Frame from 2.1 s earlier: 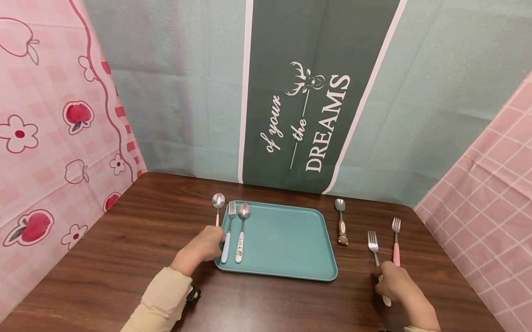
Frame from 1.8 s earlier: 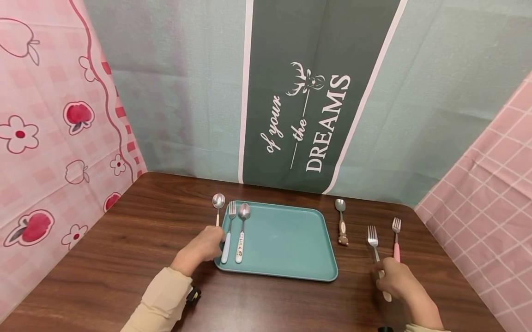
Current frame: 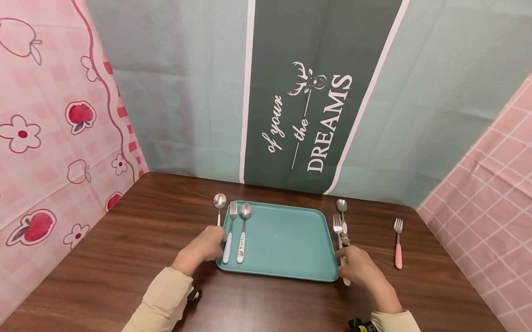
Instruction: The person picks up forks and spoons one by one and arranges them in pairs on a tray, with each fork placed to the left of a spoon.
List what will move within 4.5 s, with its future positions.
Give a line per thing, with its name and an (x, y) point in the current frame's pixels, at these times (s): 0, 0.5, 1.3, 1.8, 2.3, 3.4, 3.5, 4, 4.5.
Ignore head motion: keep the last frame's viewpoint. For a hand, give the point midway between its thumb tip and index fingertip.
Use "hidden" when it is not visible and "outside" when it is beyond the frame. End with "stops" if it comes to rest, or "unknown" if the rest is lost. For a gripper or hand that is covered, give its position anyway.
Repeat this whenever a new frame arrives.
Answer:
fork with pale yellow handle: (342, 249) (326, 246) (305, 242) (290, 242) (279, 240) (270, 236) stops
right hand: (346, 266) (331, 262) (308, 258) (293, 257) (282, 256) (271, 251) stops

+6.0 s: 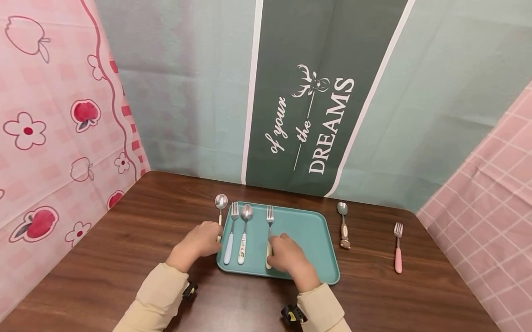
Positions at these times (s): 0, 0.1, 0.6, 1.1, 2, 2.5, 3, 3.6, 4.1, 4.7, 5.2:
left hand: (219, 247) (219, 246) (221, 242) (222, 238) (221, 232) (222, 228) (222, 229) (223, 231) (223, 228) stops
right hand: (277, 259) (277, 259) (286, 256) (298, 258) (326, 262) (335, 264) (341, 271) (345, 274) stops

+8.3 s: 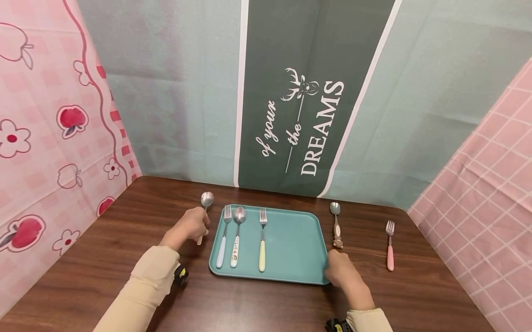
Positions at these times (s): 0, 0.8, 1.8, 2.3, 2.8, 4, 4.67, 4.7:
spoon with slim cream handle: (204, 218) (203, 217) (210, 213) (218, 215) (227, 221) (248, 229) (258, 231) (259, 231)
left hand: (209, 232) (210, 226) (216, 221) (225, 224) (233, 229) (255, 238) (266, 239) (266, 239)

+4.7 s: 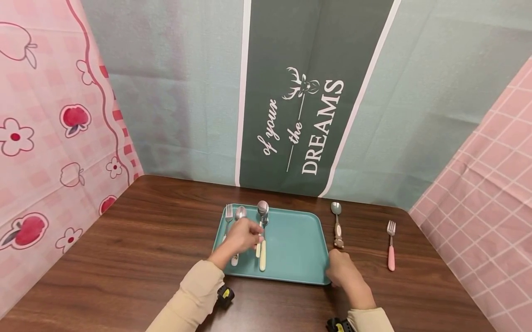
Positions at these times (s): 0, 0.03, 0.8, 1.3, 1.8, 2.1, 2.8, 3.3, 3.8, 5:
spoon with slim cream handle: (260, 229) (261, 229) (272, 232) (277, 236) (276, 236) (276, 237) stops
left hand: (267, 237) (268, 237) (280, 241) (287, 245) (287, 248) (287, 251) (287, 257) stops

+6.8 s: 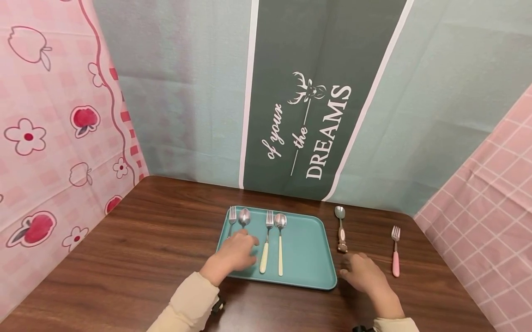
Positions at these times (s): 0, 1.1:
left hand: (260, 255) (232, 247)
right hand: (349, 269) (372, 262)

